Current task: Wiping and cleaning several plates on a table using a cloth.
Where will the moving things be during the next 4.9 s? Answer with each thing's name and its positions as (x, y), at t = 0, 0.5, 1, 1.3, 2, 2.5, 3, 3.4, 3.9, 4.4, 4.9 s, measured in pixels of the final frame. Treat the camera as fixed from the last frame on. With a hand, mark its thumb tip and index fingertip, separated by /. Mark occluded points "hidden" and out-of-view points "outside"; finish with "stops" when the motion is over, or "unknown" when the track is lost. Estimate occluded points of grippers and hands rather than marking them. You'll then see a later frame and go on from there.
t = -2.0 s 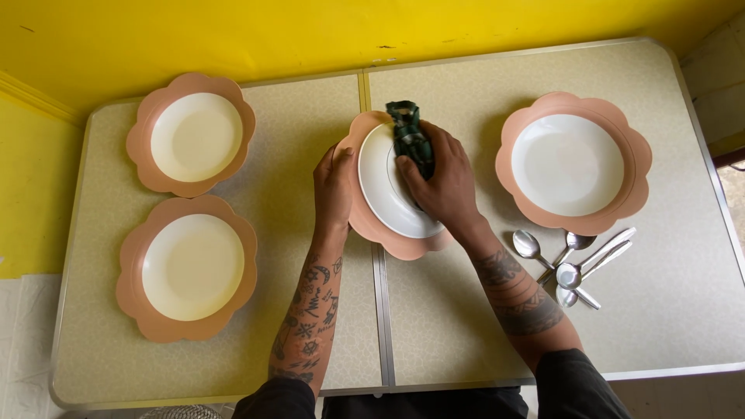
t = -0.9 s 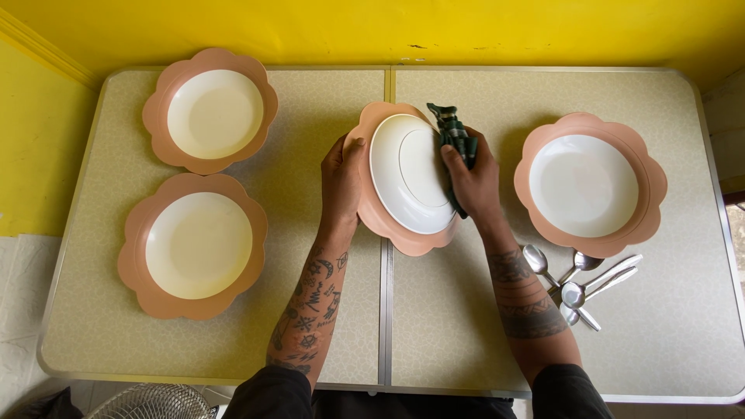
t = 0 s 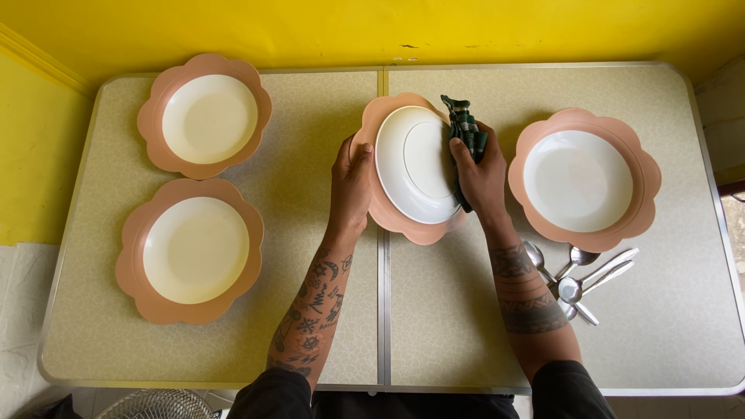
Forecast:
white plate with pink scalloped rim: (413, 169) (413, 167) (411, 178) (417, 181) (417, 183) (422, 185) (418, 188) (422, 189) (414, 191) (421, 189) (410, 185)
dark green checked cloth: (466, 136) (422, 140) (457, 139) (435, 138) (424, 140) (464, 139) (448, 141) (431, 137) (435, 138) (440, 136) (458, 150)
left hand: (368, 144)/(376, 132) (365, 144)/(372, 135) (365, 145)/(373, 137) (374, 146)/(383, 140) (375, 148)/(383, 144) (376, 151)/(382, 145) (377, 151)/(384, 146) (380, 153)/(385, 150) (369, 154)/(376, 147) (377, 152)/(382, 144) (363, 148)/(371, 141)
right hand: (455, 141)/(471, 125) (415, 167)/(437, 126) (448, 146)/(467, 123) (425, 159)/(448, 122) (416, 166)/(438, 125) (455, 144)/(471, 123) (439, 156)/(459, 125) (422, 154)/(442, 118) (428, 150)/(442, 120) (431, 152)/(451, 121) (455, 149)/(458, 138)

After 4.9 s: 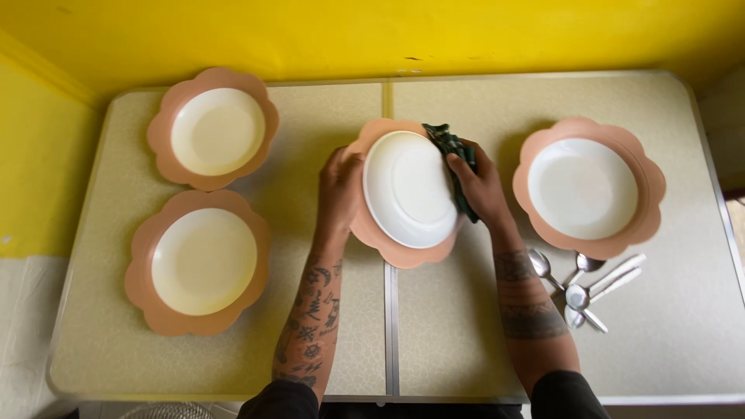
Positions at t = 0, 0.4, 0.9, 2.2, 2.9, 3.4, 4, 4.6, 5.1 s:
white plate with pink scalloped rim: (407, 192) (421, 200) (413, 196) (402, 207) (402, 199) (411, 199) (407, 197) stops
dark green checked cloth: (454, 156) (421, 149) (456, 154) (388, 169) (446, 165) (391, 157) (431, 156) (418, 150) (421, 151)
left hand: (360, 156)/(368, 149) (384, 162)/(389, 151) (366, 155)/(365, 154) (348, 169)/(352, 166) (347, 167)/(349, 164) (354, 168)/(357, 165) (351, 166)/(353, 162) stops
right hand: (451, 155)/(454, 144) (417, 174)/(432, 137) (452, 154)/(460, 146) (381, 184)/(385, 155) (442, 171)/(450, 153) (385, 167)/(391, 144) (425, 165)/(435, 146) (409, 161)/(420, 139) (415, 161)/(424, 142)

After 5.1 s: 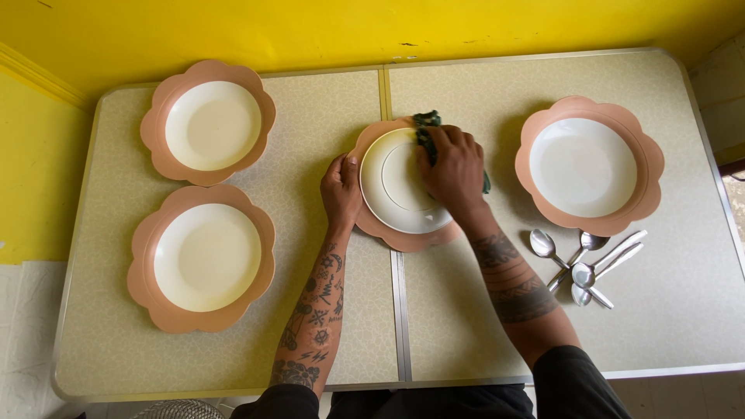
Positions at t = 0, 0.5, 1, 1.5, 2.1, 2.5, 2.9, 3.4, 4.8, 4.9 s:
white plate with pink scalloped rim: (411, 184) (413, 184) (411, 184) (414, 182) (407, 181) (413, 182) (412, 183) (404, 182) (409, 177) (407, 169)
dark green checked cloth: (427, 139) (415, 134) (447, 140) (385, 144) (442, 140) (387, 142) (432, 136) (407, 135) (389, 156) (390, 149)
right hand: (421, 149)/(430, 129) (408, 146)/(423, 113) (442, 144)/(451, 129) (381, 158)/(388, 128) (438, 143)/(447, 129) (383, 154)/(393, 124) (422, 147)/(434, 118) (399, 142)/(410, 121) (387, 173)/(395, 147) (389, 163)/(396, 137)

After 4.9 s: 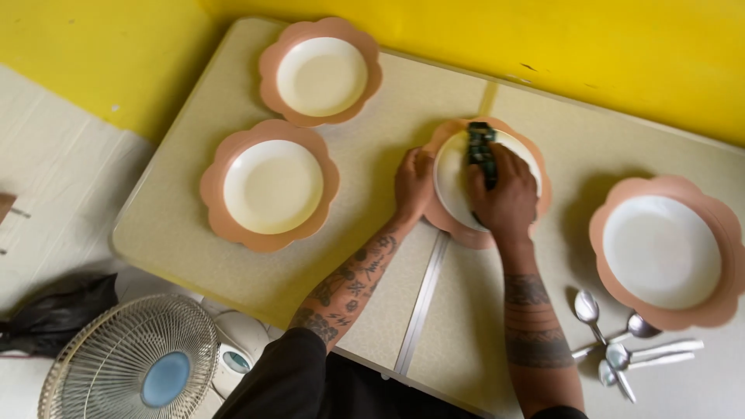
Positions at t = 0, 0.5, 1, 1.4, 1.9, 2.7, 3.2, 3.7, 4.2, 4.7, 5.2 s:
white plate with pink scalloped rim: (485, 182) (479, 170) (479, 174) (481, 183) (495, 213) (500, 224) (503, 210) (498, 220) (487, 206) (500, 216) (508, 170)
dark green checked cloth: (482, 155) (536, 147) (468, 158) (545, 160) (528, 154) (528, 166) (560, 170) (511, 160) (540, 166) (514, 173) (557, 157)
left hand: (425, 151)/(424, 148) (424, 153)/(420, 147) (422, 152)/(420, 147) (430, 147)/(432, 143) (486, 150)/(482, 143) (477, 147)/(486, 150) (467, 138)/(475, 148) (473, 147)/(483, 161) (463, 142)/(468, 144) (485, 171)/(492, 154) (477, 157)/(477, 141)
right hand: (475, 168)/(492, 146) (535, 146)/(539, 139) (462, 177)/(481, 148) (546, 157)/(559, 148) (521, 167)/(538, 143) (522, 177)/(545, 153) (556, 174)/(573, 159) (500, 170)/(531, 145) (533, 172)/(539, 165) (511, 182)/(537, 157) (557, 166)/(566, 161)

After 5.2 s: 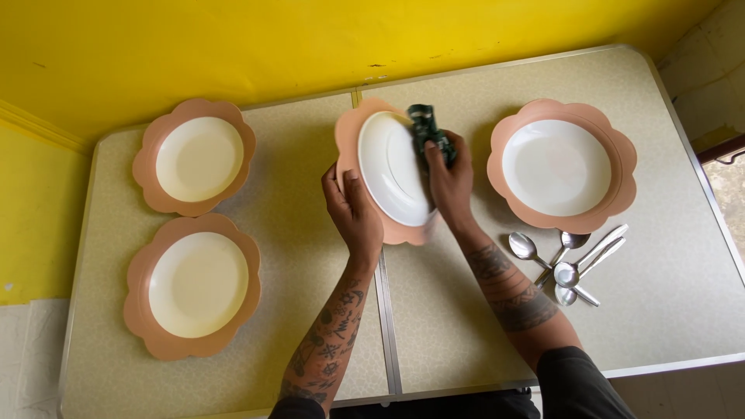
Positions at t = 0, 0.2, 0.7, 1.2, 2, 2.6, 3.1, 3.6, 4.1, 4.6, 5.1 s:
white plate with pink scalloped rim: (389, 171) (376, 162) (385, 164) (384, 164) (376, 169) (375, 166) (370, 166) stops
dark green checked cloth: (431, 136) (399, 147) (413, 145) (384, 162) (387, 171) (409, 146) (388, 170) (377, 161) (402, 154) (369, 174) (393, 168)
left hand: (355, 173)/(351, 157) (339, 171)/(336, 158) (348, 169)/(347, 161) (341, 173)/(342, 164) (330, 182)/(331, 173) (340, 179)/(350, 179) (326, 172)/(339, 168) (321, 173)/(337, 171) (320, 172)/(338, 173) (329, 178)/(342, 173) (320, 174)/(334, 170)
right hand: (434, 144)/(441, 135) (404, 162)/(416, 138) (414, 161)/(422, 135) (388, 179)/(400, 146) (391, 187)/(406, 156) (410, 161)/(429, 135) (395, 186)/(404, 148) (386, 177)/(400, 147) (402, 169)/(410, 142) (374, 191)/(391, 155) (399, 187)/(407, 151)

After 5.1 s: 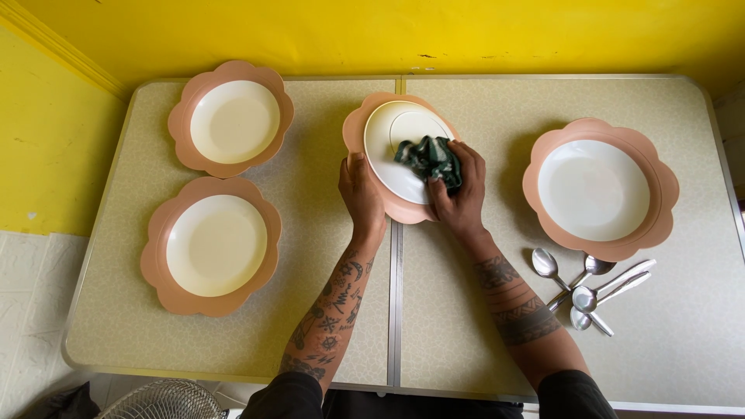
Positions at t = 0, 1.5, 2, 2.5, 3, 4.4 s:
white plate with pink scalloped rim: (404, 157) (409, 159) (412, 179) (433, 219) (428, 221) (426, 198)
dark green checked cloth: (432, 161) (411, 164) (436, 149) (432, 155) (430, 157) (469, 141)
left hand: (358, 154)/(370, 153) (366, 162)/(378, 164) (364, 149)/(375, 155) (404, 167)/(412, 172) (400, 169)/(405, 167) (396, 165)/(400, 168)
right hand: (434, 180)/(450, 145) (415, 183)/(433, 148) (443, 164)/(462, 138) (433, 171)/(444, 142) (435, 169)/(450, 142) (471, 154)/(478, 136)

